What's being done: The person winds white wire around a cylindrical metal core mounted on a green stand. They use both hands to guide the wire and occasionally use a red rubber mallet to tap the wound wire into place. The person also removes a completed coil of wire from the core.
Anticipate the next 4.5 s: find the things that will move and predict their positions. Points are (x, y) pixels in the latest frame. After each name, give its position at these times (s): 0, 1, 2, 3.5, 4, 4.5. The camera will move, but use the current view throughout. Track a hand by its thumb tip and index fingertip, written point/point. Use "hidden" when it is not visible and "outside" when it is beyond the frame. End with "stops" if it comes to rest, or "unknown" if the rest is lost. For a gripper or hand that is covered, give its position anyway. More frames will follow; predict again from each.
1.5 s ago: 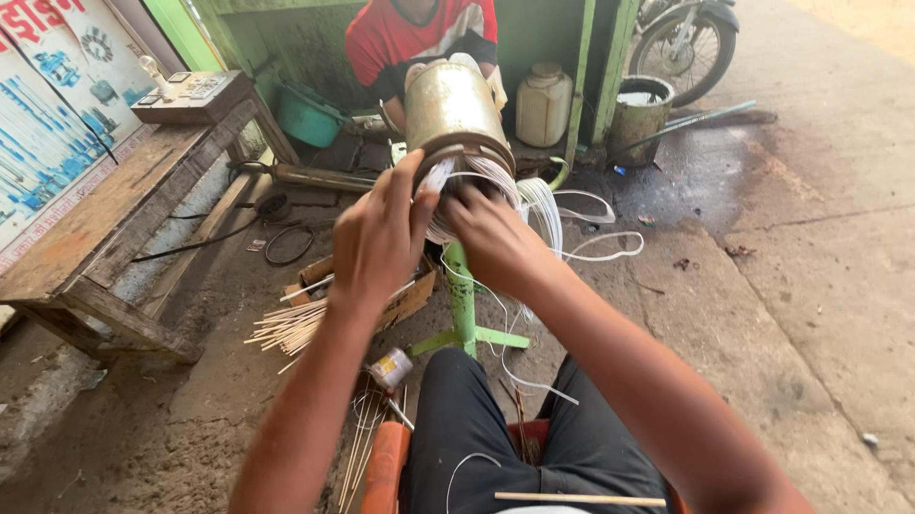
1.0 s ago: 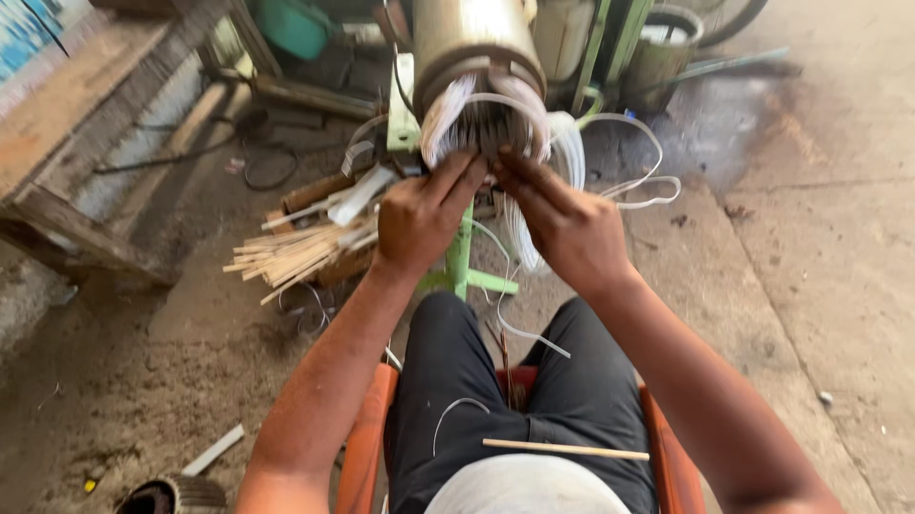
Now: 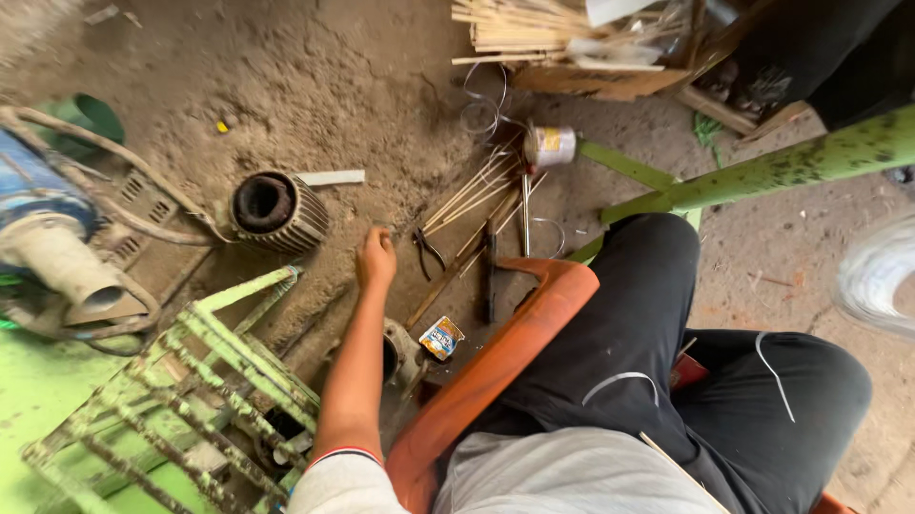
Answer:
metal motor stator with white windings: hidden hidden (552, 27) (559, 11) (563, 12) (560, 23)
red-tipped mallet: (526, 203) (316, 260) (644, 286) (618, 136) (719, 111) (567, 148)
left hand: (385, 239)/(384, 233) (342, 298)/(333, 287) (504, 175)/(449, 126) (531, 135)/(480, 75) (523, 143)/(538, 164) (503, 154)/(542, 173)
right hand: (814, 470)/(829, 467) (765, 427)/(770, 408) (674, 368)/(675, 311) (655, 223)/(638, 168) (669, 220)/(694, 170) (582, 225)/(600, 167)

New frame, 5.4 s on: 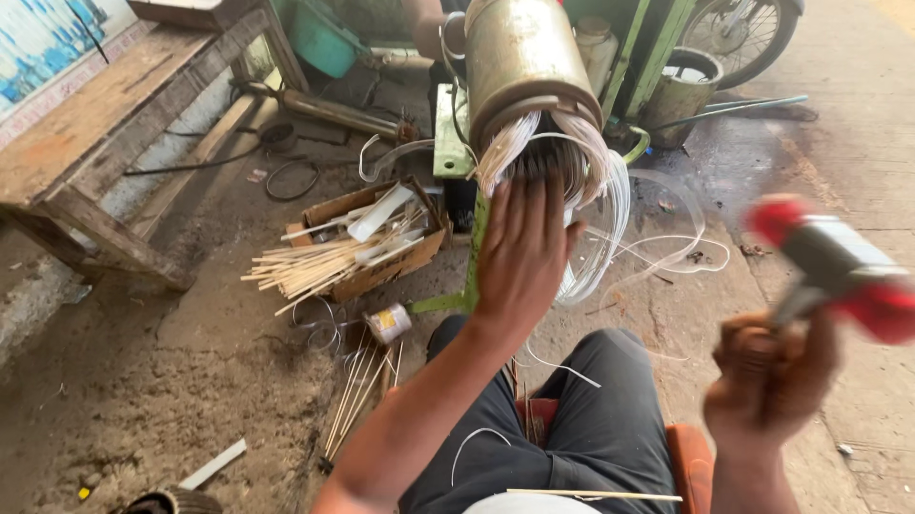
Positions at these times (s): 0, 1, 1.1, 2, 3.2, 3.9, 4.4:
metal motor stator with white windings: (530, 83) (492, 92) (508, 91) (542, 81) (535, 76) (551, 79) (552, 76)
red-tipped mallet: (815, 283) (834, 307) (791, 301) (759, 181) (803, 99) (748, 144) (533, 189)
left hand: (586, 224)/(552, 176) (343, 102)/(336, 78) (320, 73)/(310, 57) (539, 187)/(526, 158) (551, 202)/(526, 148) (546, 212)/(505, 132) (533, 190)/(495, 117)
right hand: (756, 331)/(804, 291) (797, 365)/(838, 324) (769, 354)/(802, 312) (728, 299)/(724, 279) (661, 249)/(656, 181) (703, 254)/(709, 211) (562, 271)/(558, 225)

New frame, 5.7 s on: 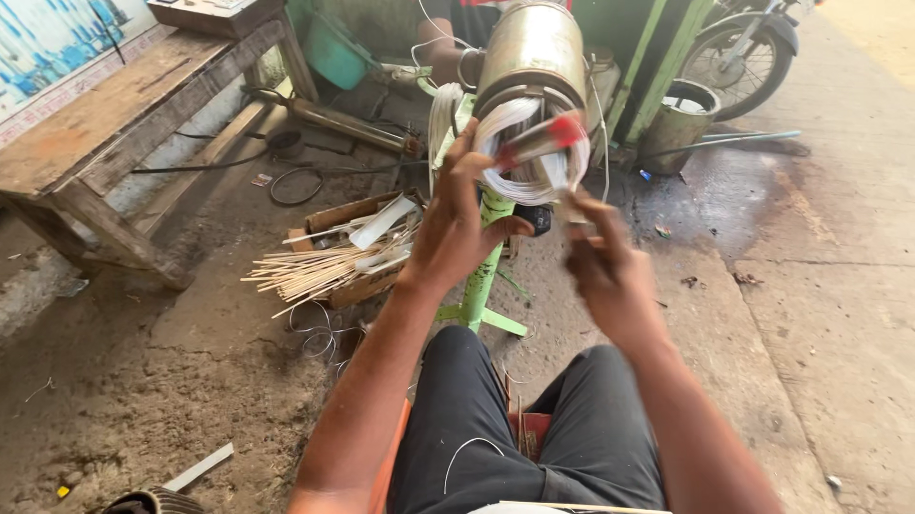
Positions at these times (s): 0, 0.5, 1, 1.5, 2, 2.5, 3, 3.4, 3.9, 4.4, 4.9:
metal motor stator with white windings: (532, 83) (529, 85) (525, 88) (548, 103) (576, 120) (572, 101) (552, 102) (552, 98) (535, 108) (548, 98) (558, 104)
red-tipped mallet: (543, 160) (647, 125) (728, 268) (781, 324) (748, 278) (912, 221) (804, 194) (640, 197) (658, 220) (738, 263) (796, 357)
left hand: (536, 229)/(495, 162) (531, 204)/(506, 178) (575, 201)/(543, 177) (496, 195)/(478, 181) (550, 135)/(538, 107) (593, 213)/(577, 140) (556, 225)/(532, 152) (549, 219)/(526, 152) (567, 201)/(518, 155) (584, 182)/(531, 152) (571, 173)/(616, 125)
right hand: (572, 251)/(569, 213) (640, 201)/(626, 160) (710, 357)/(732, 314) (769, 394)/(792, 362) (740, 356)/(759, 315) (854, 333)/(895, 274) (711, 297)/(740, 249) (646, 293)/(656, 249) (678, 315)/(685, 265) (722, 337)/(746, 303) (784, 426)/(808, 393)

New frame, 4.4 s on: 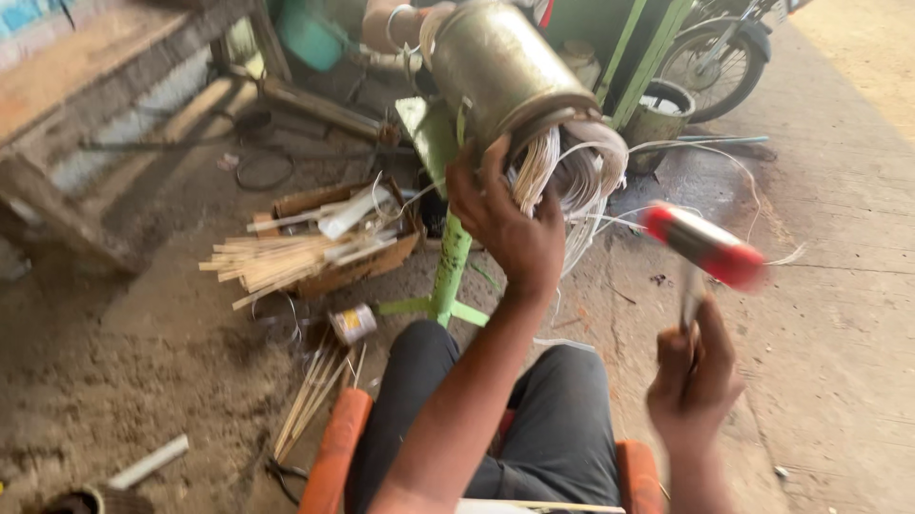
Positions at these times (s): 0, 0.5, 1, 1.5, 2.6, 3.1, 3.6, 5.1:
metal motor stator with white windings: (512, 89) (524, 95) (514, 84) (526, 76) (531, 88) (531, 92) (522, 96) (496, 83)
red-tipped mallet: (698, 264) (756, 359) (686, 366) (676, 360) (661, 372) (640, 374) (633, 379) (700, 398)
left hand: (549, 177)/(492, 144) (537, 168)/(580, 119) (611, 156)/(644, 140) (534, 154)/(558, 97) (534, 155)/(582, 114) (514, 169)/(571, 123) (453, 159)/(506, 116) (516, 137)/(533, 101)
right hand: (679, 338)/(704, 305) (740, 427)/(766, 396) (684, 441)/(699, 405) (675, 428)/(690, 393) (668, 441)/(678, 410) (654, 442)/(661, 412) (647, 446)/(655, 416) (688, 448)/(713, 427)

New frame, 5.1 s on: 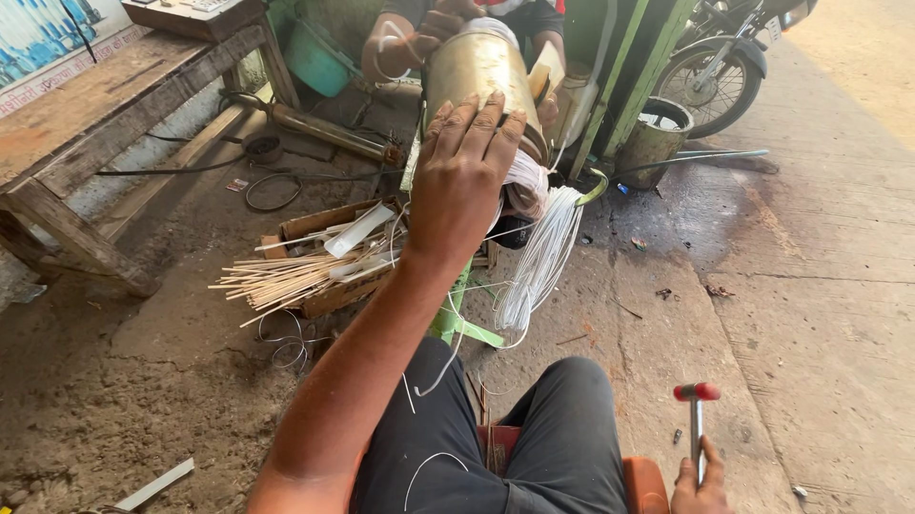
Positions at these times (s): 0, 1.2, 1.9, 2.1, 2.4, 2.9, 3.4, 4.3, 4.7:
metal motor stator with white windings: (482, 97) (504, 96) (492, 97) (493, 90) (488, 94) (490, 96) (486, 95) (489, 88) (515, 105)
red-tipped mallet: (696, 407) (674, 415) (621, 334) (571, 341) (589, 369) (565, 308) (539, 222) (579, 253) (617, 373)
left hand: (502, 150)/(517, 115) (524, 135)/(545, 117) (519, 144)/(537, 123) (511, 130)/(532, 107) (489, 129)/(501, 96) (487, 137)/(529, 101) (452, 183)/(485, 101) (459, 191)/(485, 106) (431, 286)/(416, 209)
right hand: (686, 458)/(711, 436) (670, 468)/(690, 446) (628, 407)/(644, 373) (584, 407)/(598, 372) (602, 434)/(619, 398) (583, 379)/(596, 341) (572, 313)/(553, 291) (550, 316)/(579, 285) (577, 392)/(567, 385)

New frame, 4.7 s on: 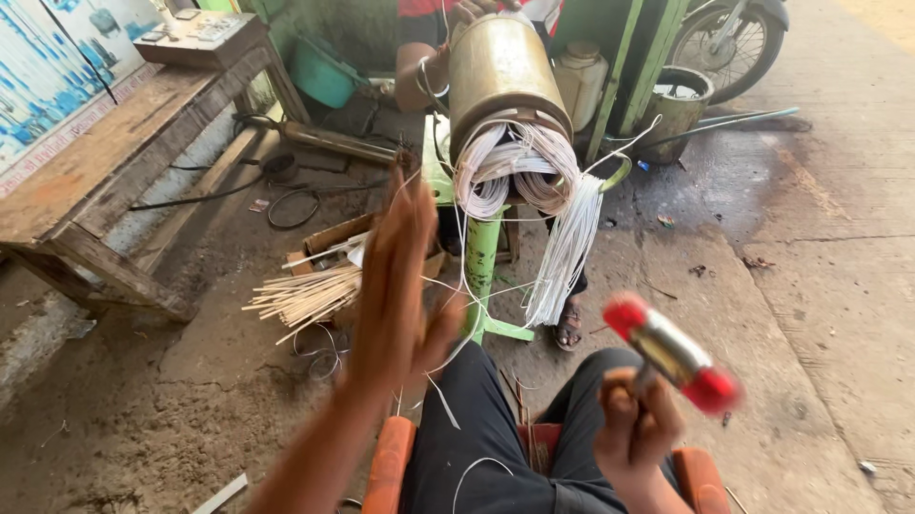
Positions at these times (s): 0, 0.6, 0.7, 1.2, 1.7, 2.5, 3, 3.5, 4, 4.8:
metal motor stator with white windings: (508, 97) (508, 97) (508, 97) (508, 97) (508, 97) (508, 97) (508, 97) (508, 97) (547, 68) (537, 92)
red-tipped mallet: (661, 366) (290, 439) hidden hidden hidden hidden hidden hidden hidden hidden
coil of white wire: (566, 250) (566, 250) (566, 250) (566, 250) (580, 216) (853, 421) (814, 485) (865, 461) (770, 214) (598, 262)
left hand: (461, 298)/(437, 220) (326, 390)/(312, 385) (325, 393)/(313, 390) (369, 378)/(366, 373) (611, 242)/(555, 205) (855, 451)/(806, 416) (474, 287)/(481, 268) (516, 343)/(521, 311) (610, 153)/(608, 140) (514, 163)/(507, 102)
right hand: (620, 388)/(608, 381) (635, 397)/(651, 372) (660, 404)/(667, 384) (676, 428)/(682, 413) (691, 450)/(691, 440) (827, 463)/(886, 418) (782, 352)/(822, 321) (737, 240)/(767, 226) (783, 195)/(801, 211) (572, 198)/(628, 135)

